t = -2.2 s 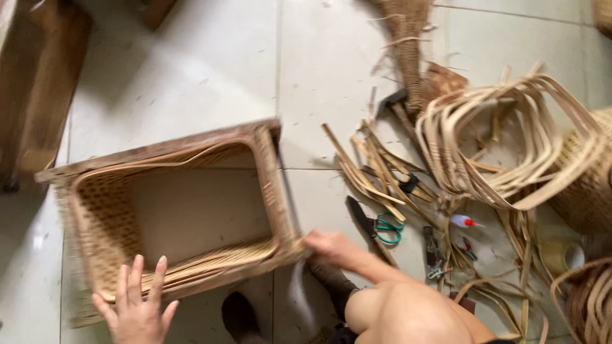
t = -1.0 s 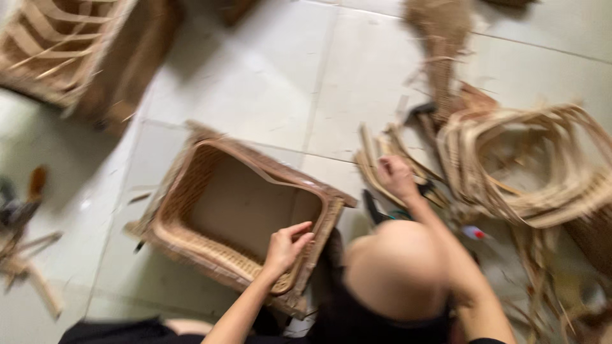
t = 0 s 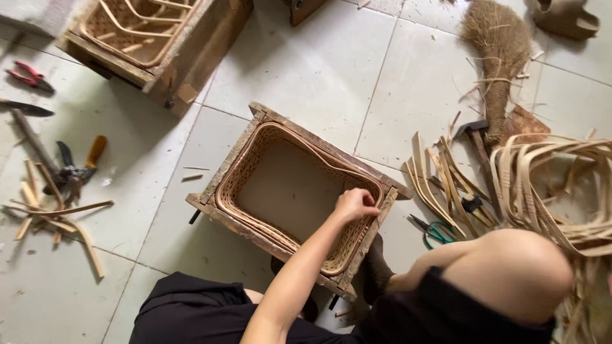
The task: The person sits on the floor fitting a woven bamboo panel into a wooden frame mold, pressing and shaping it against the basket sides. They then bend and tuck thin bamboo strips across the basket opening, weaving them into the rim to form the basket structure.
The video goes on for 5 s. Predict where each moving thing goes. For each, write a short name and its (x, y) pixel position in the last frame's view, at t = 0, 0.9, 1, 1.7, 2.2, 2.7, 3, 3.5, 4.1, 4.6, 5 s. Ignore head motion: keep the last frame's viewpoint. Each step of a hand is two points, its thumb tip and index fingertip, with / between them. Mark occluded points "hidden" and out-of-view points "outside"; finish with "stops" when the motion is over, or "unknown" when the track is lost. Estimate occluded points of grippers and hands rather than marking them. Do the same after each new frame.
wooden-handled knife: (419, 249) (368, 293) (365, 292) (385, 296) (402, 259) (414, 234) (409, 236) stops
long bamboo strip: hidden hidden hidden hidden hidden hidden (449, 206) (515, 147) (303, 140) (312, 138) (297, 154)
left hand: (383, 212)/(374, 204) (386, 223)/(376, 210) (386, 223)/(376, 210) (381, 223)/(373, 213) (379, 223)/(368, 213) (369, 239)/(361, 213) (349, 215)/(346, 207) (357, 211)/(356, 197) (357, 186)/(357, 178) (365, 184)/(366, 183) (344, 176)/(343, 177)
right hand: (564, 236)/(559, 217) (372, 255)/(377, 258) (370, 253)/(375, 257) (375, 256)/(374, 259) (483, 289)/(473, 292) (405, 234)/(403, 233) (446, 233)/(445, 223) (531, 134)/(522, 140) (274, 117)/(286, 118) (284, 116)/(295, 121) (279, 142)/(279, 137)

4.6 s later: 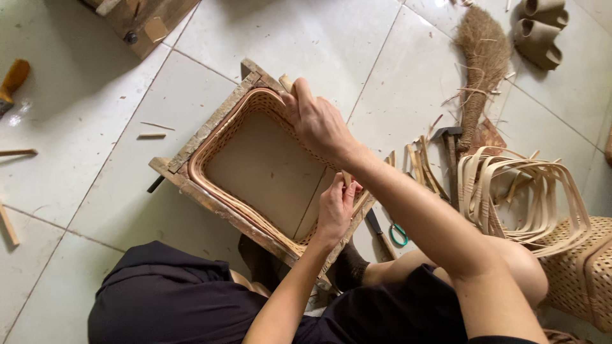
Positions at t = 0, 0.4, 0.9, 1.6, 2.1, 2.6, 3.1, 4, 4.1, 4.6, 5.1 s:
long bamboo strip: (320, 129) (290, 139) (285, 145) (300, 146) stops
long bamboo strip: hidden hidden hidden hidden (404, 185) (363, 92) (294, 166) (276, 170) (273, 171) (269, 174) (284, 167)
left hand: (355, 182)/(355, 180) (332, 170)/(329, 169) (325, 171)/(321, 164) (337, 231)/(329, 221) (303, 260)/(301, 247) (337, 219)/(335, 194) (332, 215)/(331, 214) (318, 204)/(316, 199) (312, 201)/(310, 194) (302, 199)/(303, 195) (286, 169)/(281, 160)
right hand: (287, 96)/(296, 103) (265, 119)/(265, 113) (257, 127)/(260, 124) (394, 147)/(391, 139) (404, 182)/(407, 179) (373, 137)/(368, 110) (260, 129)/(270, 131) (232, 136)/(240, 136) (230, 140)/(234, 140) (223, 139)/(227, 140) (251, 157)/(254, 138)

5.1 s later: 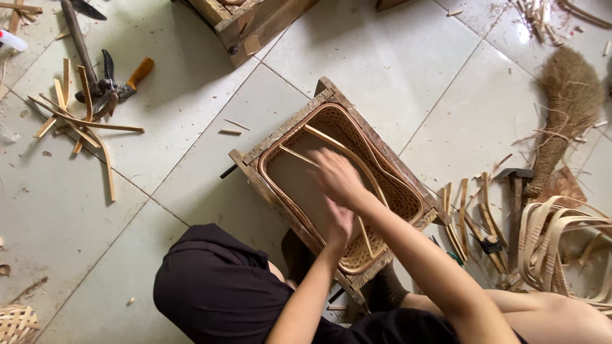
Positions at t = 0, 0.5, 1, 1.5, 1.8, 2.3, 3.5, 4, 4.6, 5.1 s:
wooden frame mold with woven basket: (337, 189) (336, 180) (354, 148) (332, 193) (358, 191) (349, 189) (345, 191) (342, 188) stops
hammer: (516, 196) (516, 196) (516, 196) (516, 196) (516, 196) (520, 196) (496, 137) (513, 146) (484, 257) (524, 228)
long bamboo strip: (339, 186) (355, 185) stops
left hand: (342, 188)/(337, 179) (147, 244)/(139, 214) (314, 208)/(329, 177) (327, 256)/(328, 228) (366, 166)/(364, 129) (375, 154)/(357, 133) (372, 151)/(371, 131) (374, 151)/(369, 132) (368, 261)/(369, 236) (366, 252)/(365, 239)
right hand: (310, 171)/(316, 154) (341, 282)/(340, 252) (461, 201)/(460, 179) (472, 247)/(473, 243) (468, 236)/(469, 234) (499, 212)/(519, 204) (446, 167)/(452, 160) (451, 199)/(456, 184) (437, 295)/(450, 288) (434, 214)/(441, 210)

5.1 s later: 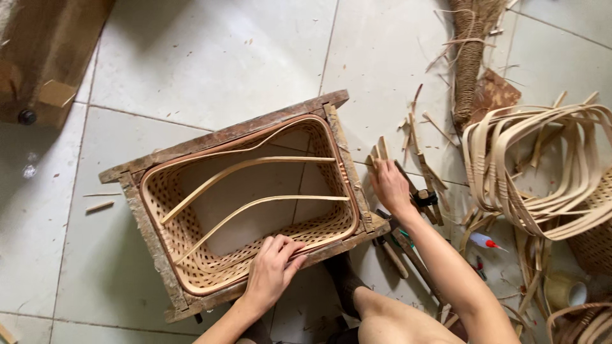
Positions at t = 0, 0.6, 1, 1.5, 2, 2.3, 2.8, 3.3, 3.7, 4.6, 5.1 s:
wooden-handled knife: (387, 250) (387, 250) (385, 255) (406, 239) (396, 231) (395, 230) (391, 258) (383, 261) (410, 259) (361, 264) (361, 264)
short bamboo strip: hidden hidden hidden hidden hidden hidden hidden hidden hidden (408, 143) (323, 192)
right hand: (372, 171)/(378, 163) (380, 202)/(376, 199) (386, 219)/(379, 206) (391, 228)/(378, 211) (330, 242)/(326, 230) (330, 243)/(326, 231) (333, 259)/(322, 230) (334, 262)/(323, 235) (366, 245)/(362, 216) (397, 123)/(397, 121) (315, 118)/(302, 128)

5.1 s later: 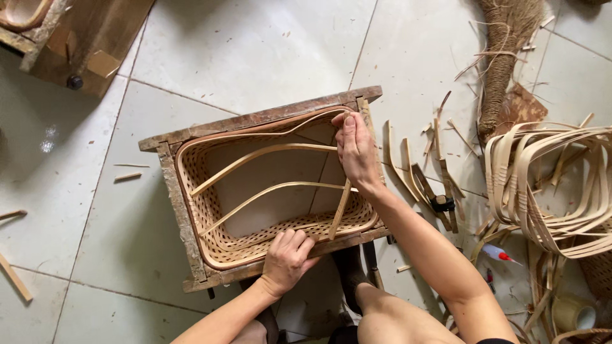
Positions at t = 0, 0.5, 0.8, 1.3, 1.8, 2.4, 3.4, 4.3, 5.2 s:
short bamboo strip: (345, 189) (342, 179) (340, 182) (337, 183) (335, 177) stops
short bamboo strip: hidden hidden hidden hidden hidden hidden (412, 170) (307, 186) (310, 185)
left hand: (314, 261)/(313, 240) (320, 224)/(307, 203) (292, 131)/(289, 114) (290, 128)/(287, 118) (274, 135)/(272, 122) (272, 129)/(268, 122) (269, 136)/(265, 128) (275, 131)/(271, 124) (271, 130)/(267, 121)
right hand: (349, 115)/(333, 124) (318, 128)/(320, 130) (314, 128)/(319, 133) (309, 134)/(314, 134) (290, 130)/(287, 97) (287, 126)/(280, 99) (401, 140)/(407, 138) (295, 119)/(287, 130) (284, 139)/(290, 132)

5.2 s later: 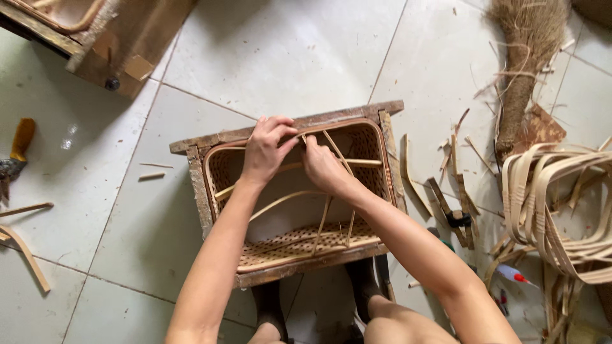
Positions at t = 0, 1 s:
left hand: (293, 142)/(290, 134) (289, 149)/(276, 123)
right hand: (305, 151)/(311, 144) (339, 151)/(339, 123)

